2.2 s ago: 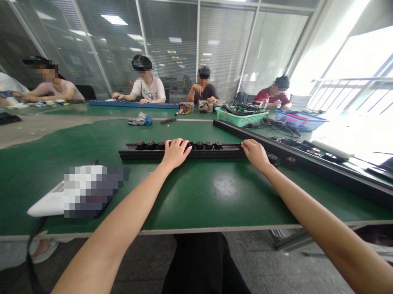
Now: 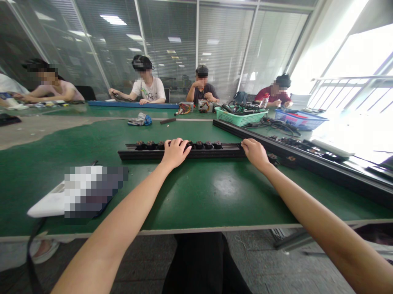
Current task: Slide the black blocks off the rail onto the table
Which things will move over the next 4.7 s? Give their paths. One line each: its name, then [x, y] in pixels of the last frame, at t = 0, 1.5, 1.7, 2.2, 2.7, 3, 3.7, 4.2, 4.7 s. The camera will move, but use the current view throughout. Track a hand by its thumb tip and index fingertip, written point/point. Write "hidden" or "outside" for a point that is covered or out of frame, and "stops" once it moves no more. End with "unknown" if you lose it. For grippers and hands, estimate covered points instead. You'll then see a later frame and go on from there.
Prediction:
right hand: [243, 145]/[240, 148] [244, 145]/[241, 148] [245, 146]/[241, 147] [243, 146]/[241, 147] [244, 145]/[241, 148] [244, 145]/[241, 148] [245, 145]/[242, 142] stops

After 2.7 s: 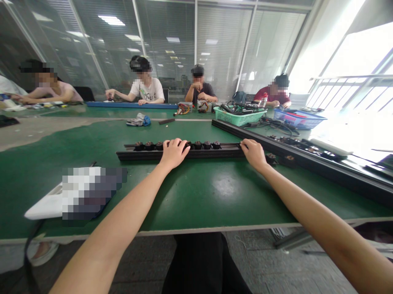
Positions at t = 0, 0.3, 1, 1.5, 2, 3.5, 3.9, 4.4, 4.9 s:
right hand: [242, 145]/[239, 148] [242, 145]/[240, 148] [244, 145]/[241, 142] [246, 144]/[242, 141] [247, 144]/[243, 140] [249, 144]/[245, 142] stops

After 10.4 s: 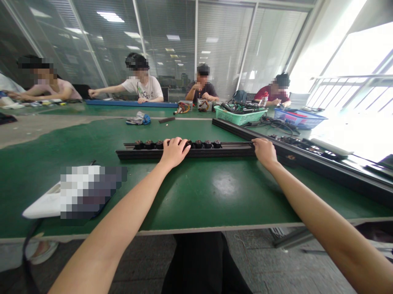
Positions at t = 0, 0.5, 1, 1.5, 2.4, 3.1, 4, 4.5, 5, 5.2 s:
black block with metal roller: [255, 145] [255, 145] [256, 144] [257, 144] [258, 145] [259, 144] [259, 145] [261, 145] [268, 147] [271, 147]
right hand: [256, 144]/[250, 141] [257, 143]/[252, 141] [258, 144]/[252, 141] [258, 144]/[253, 141] [259, 144]/[254, 141] [260, 144]/[255, 141] [260, 147]/[253, 144] [263, 148]/[257, 143] unknown

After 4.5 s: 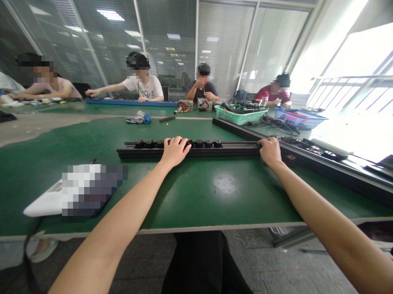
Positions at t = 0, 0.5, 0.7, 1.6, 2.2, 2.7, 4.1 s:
black block with metal roller: [262, 145] [269, 146] [272, 147] [279, 152] stops

